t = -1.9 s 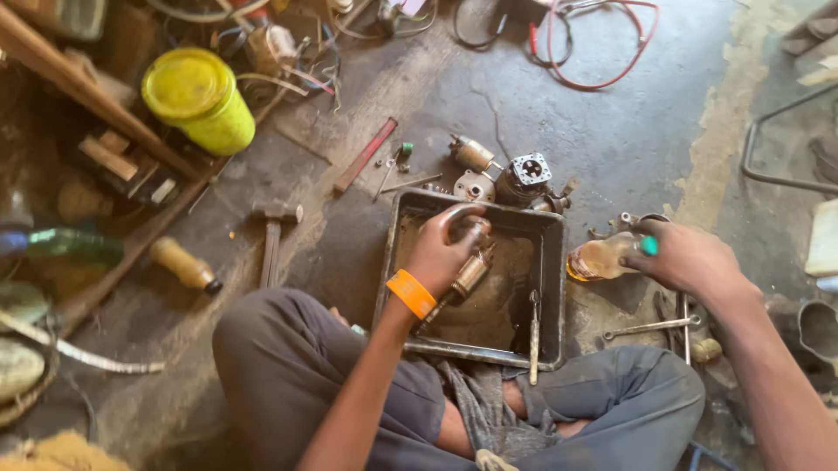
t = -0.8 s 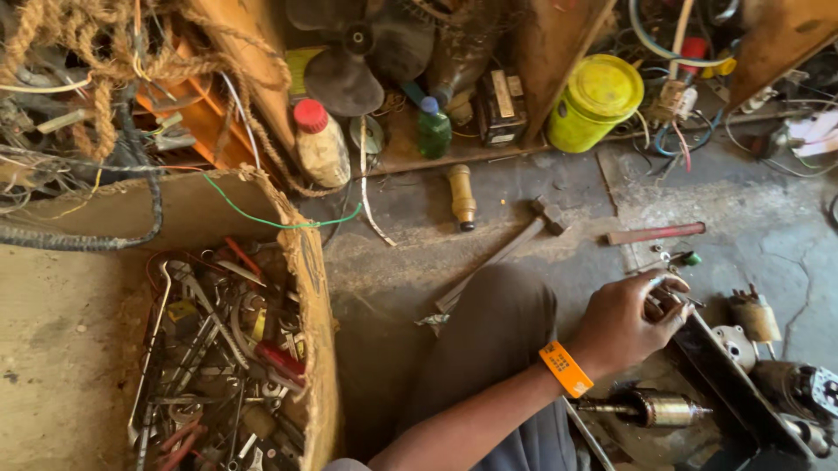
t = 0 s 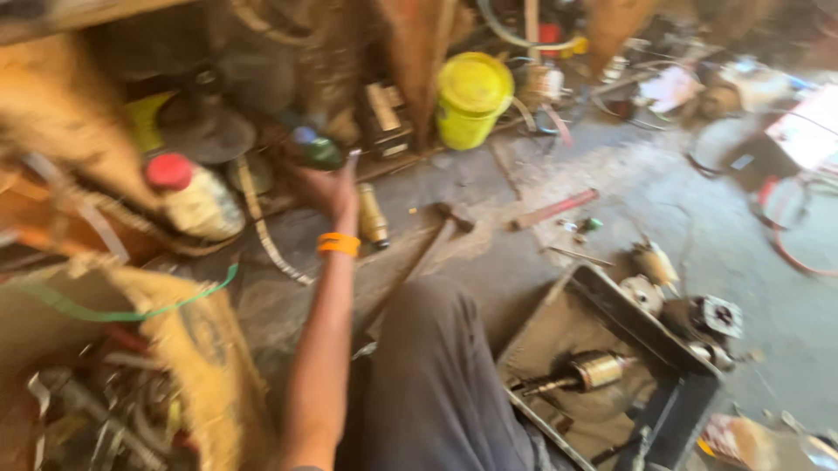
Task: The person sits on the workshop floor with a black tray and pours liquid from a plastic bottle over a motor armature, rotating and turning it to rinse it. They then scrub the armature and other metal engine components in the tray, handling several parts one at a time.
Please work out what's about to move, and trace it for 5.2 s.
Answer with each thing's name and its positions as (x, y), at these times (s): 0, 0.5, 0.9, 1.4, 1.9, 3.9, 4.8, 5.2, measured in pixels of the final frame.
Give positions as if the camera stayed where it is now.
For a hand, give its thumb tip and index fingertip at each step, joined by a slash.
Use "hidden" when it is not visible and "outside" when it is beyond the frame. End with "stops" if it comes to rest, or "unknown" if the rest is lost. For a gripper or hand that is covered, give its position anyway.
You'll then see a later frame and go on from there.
green plastic bottle with blue cap: (317, 148) (472, 210) (637, 394) (636, 442) outside outside outside outside
left hand: (358, 139)/(284, 143) (506, 225)/(487, 212) (635, 427)/(618, 367) outside/(614, 430) outside outside/(615, 468) outside outside/(624, 467)
right hand: (601, 440)/(602, 422) (642, 412)/(641, 386) (675, 384)/(685, 368) (662, 427)/(638, 404) outside outside outside outside

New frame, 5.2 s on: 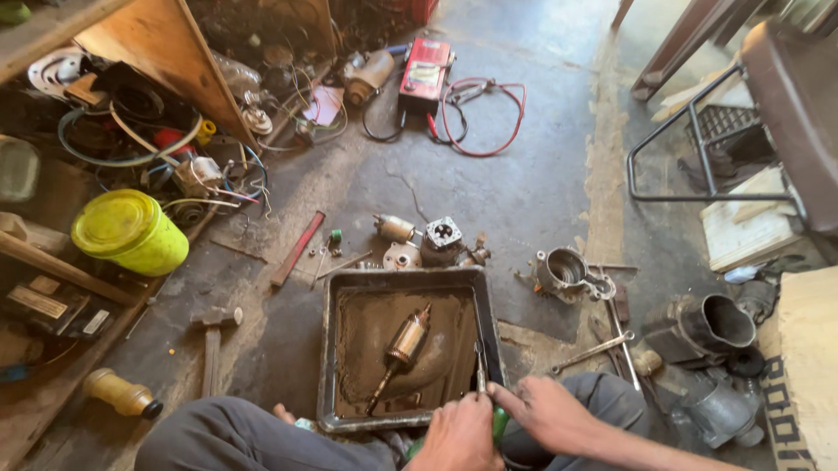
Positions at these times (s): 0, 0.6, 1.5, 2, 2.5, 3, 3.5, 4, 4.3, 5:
motor armature: (407, 340) (407, 340) (441, 354) (446, 351) (450, 353) (455, 356) (448, 351) (448, 351) (449, 351) (436, 346)
green plastic bottle with blue cap: (492, 424) (523, 421) (522, 281) (534, 294) (546, 296) (549, 292) (542, 288) (550, 294) (545, 288) (528, 301)
left hand: (493, 436)/(481, 398) (556, 451)/(544, 387) (438, 330)/(424, 340) (427, 324)/(450, 328) (430, 330)/(449, 333) (428, 334)/(449, 335) (437, 326)/(455, 334) (448, 327)/(454, 345) (436, 325)/(455, 333) (425, 315)/(443, 333)
right hand: (493, 387)/(520, 413) (549, 397)/(526, 392) (495, 288)/(513, 273) (508, 294)/(526, 277) (516, 293)/(541, 275) (517, 295)/(547, 276) (512, 289)/(541, 269) (520, 294)/(549, 273) (514, 295)/(541, 272) (504, 305)/(517, 290)

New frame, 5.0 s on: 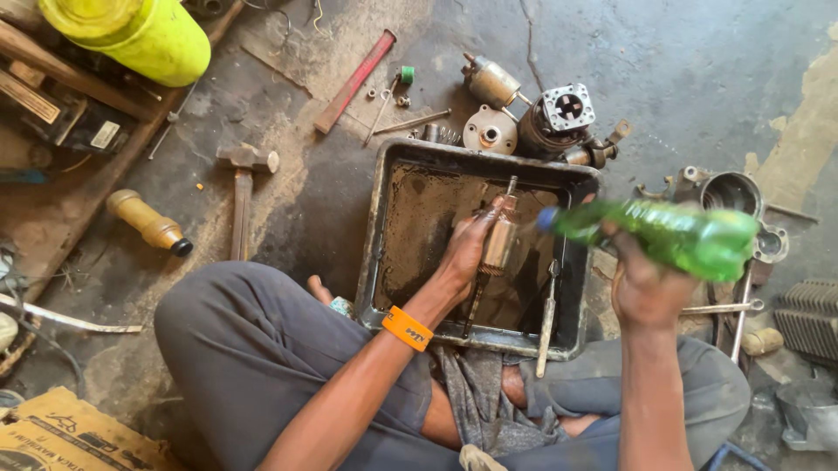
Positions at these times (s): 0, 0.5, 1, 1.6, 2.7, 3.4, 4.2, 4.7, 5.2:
green plastic bottle with blue cap: (655, 234) (632, 244) (632, 235) (636, 223) (618, 216) (626, 234) (612, 239) (642, 225) (639, 221)
left hand: (496, 204)/(511, 230) (508, 211)/(507, 228) (507, 213)/(505, 219) (507, 214)/(511, 215) (506, 203)/(508, 209) (506, 212)/(511, 218) (499, 207)/(504, 201) (502, 216)/(508, 205) (500, 216)/(510, 206)
right hand: (616, 228)/(644, 213) (593, 229)/(618, 221) (592, 228)/(608, 216) (600, 217)/(628, 202) (589, 214)/(605, 202) (596, 221)/(613, 210) (581, 232)/(597, 222) (606, 212)/(636, 202) (606, 213)/(638, 199)

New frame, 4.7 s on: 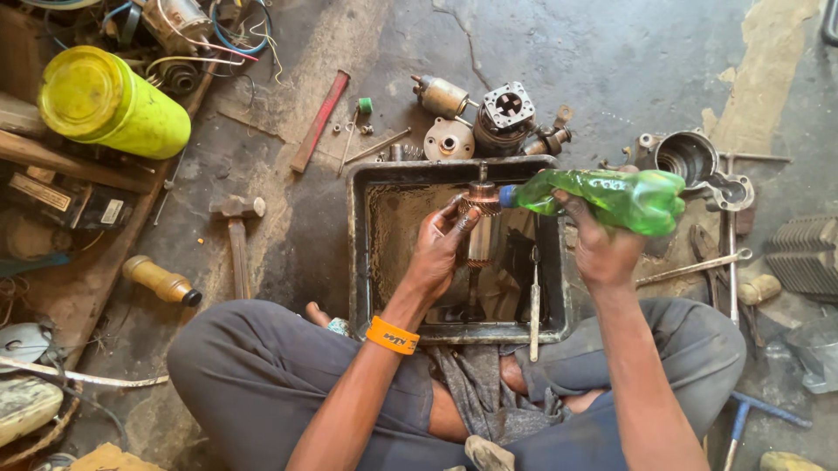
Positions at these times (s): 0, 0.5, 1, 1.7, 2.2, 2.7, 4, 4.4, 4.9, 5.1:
motor armature: (479, 238) (472, 239) (474, 242) (471, 227) (473, 225) (476, 228) (490, 226) (496, 227) (493, 245) (494, 243)
green plastic bottle with blue cap: (600, 199) (596, 196) (591, 195) (588, 202) (607, 208) (617, 202) (631, 194) (637, 200) (621, 205) (614, 202)
left hand: (473, 216)/(479, 204) (470, 215)/(481, 205) (486, 227)/(484, 211) (500, 236)/(472, 205) (503, 237)/(474, 207) (505, 239)/(484, 211) (515, 238)/(493, 209) (512, 240)/(505, 210) stops
right hand: (564, 193)/(590, 178) (564, 195)/(592, 175) (556, 196)/(586, 172) (550, 199)/(576, 186) (568, 201)/(597, 193) (577, 194)/(612, 173) (588, 190)/(634, 163) (595, 196)/(637, 164) (581, 200)/(612, 180) (569, 198)/(600, 189)

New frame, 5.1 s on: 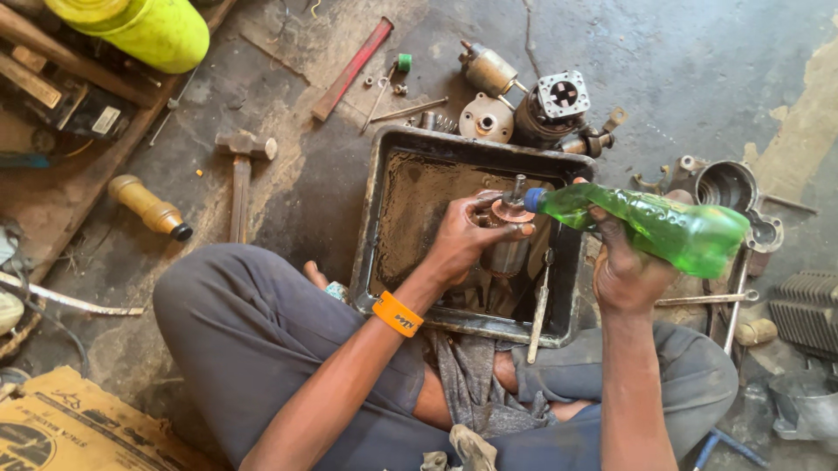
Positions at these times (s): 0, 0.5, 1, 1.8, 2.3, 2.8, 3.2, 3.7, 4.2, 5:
motor armature: (508, 239) (508, 240) (512, 230) (509, 219) (518, 220) (506, 221) (508, 220) (525, 223) (508, 234) (489, 234)
green plastic bottle with blue cap: (644, 224) (653, 224) (654, 227) (641, 218) (710, 242) (717, 225) (713, 217) (738, 229) (701, 226) (657, 215)
left hand: (524, 235)/(524, 212) (523, 225)/(524, 206) (536, 234)/(523, 213) (539, 226)/(513, 209) (539, 237)/(519, 202) (525, 232)/(532, 200) (531, 232)/(534, 208) (552, 234)/(545, 205) (515, 197)/(520, 206) (509, 206)/(502, 206)
right hand: (599, 210)/(632, 207) (615, 210)/(657, 194) (605, 210)/(648, 206) (594, 203)/(636, 200) (656, 218)/(737, 198) (652, 205)/(734, 180) (653, 205)/(727, 185) (679, 201)/(760, 181) (642, 200)/(703, 191) (612, 208)/(654, 194)

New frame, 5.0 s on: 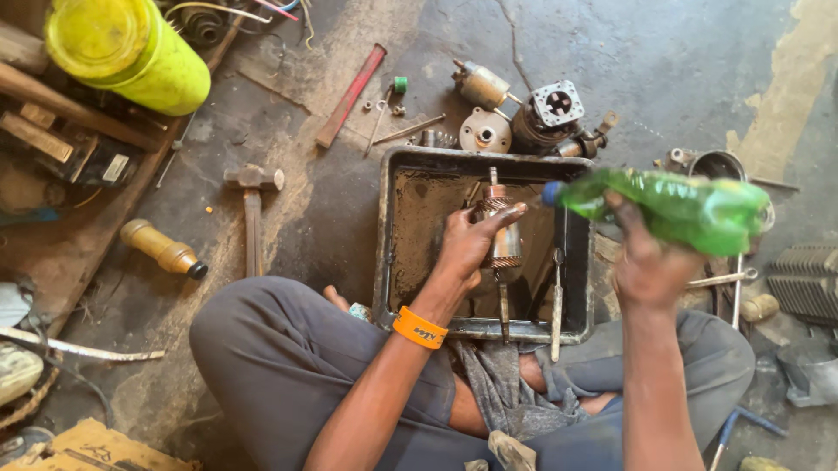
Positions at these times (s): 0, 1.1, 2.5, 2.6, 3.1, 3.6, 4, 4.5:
green plastic bottle with blue cap: (665, 207) (629, 244) (607, 251) (608, 259) (635, 218) (641, 223) (629, 258) (636, 244)
left hand: (518, 211)/(510, 211) (492, 201)/(501, 209) (506, 207)/(502, 214) (506, 206)/(501, 213) (498, 209)/(484, 209) (502, 213)/(506, 206) (495, 209)/(494, 212) (500, 217)/(497, 210)
right hand: (622, 204)/(659, 187) (588, 230)/(606, 220) (569, 244)/(579, 237) (570, 251)/(583, 244) (595, 211)/(628, 197) (598, 217)/(629, 204) (591, 245)/(611, 239) (598, 234)/(628, 222)

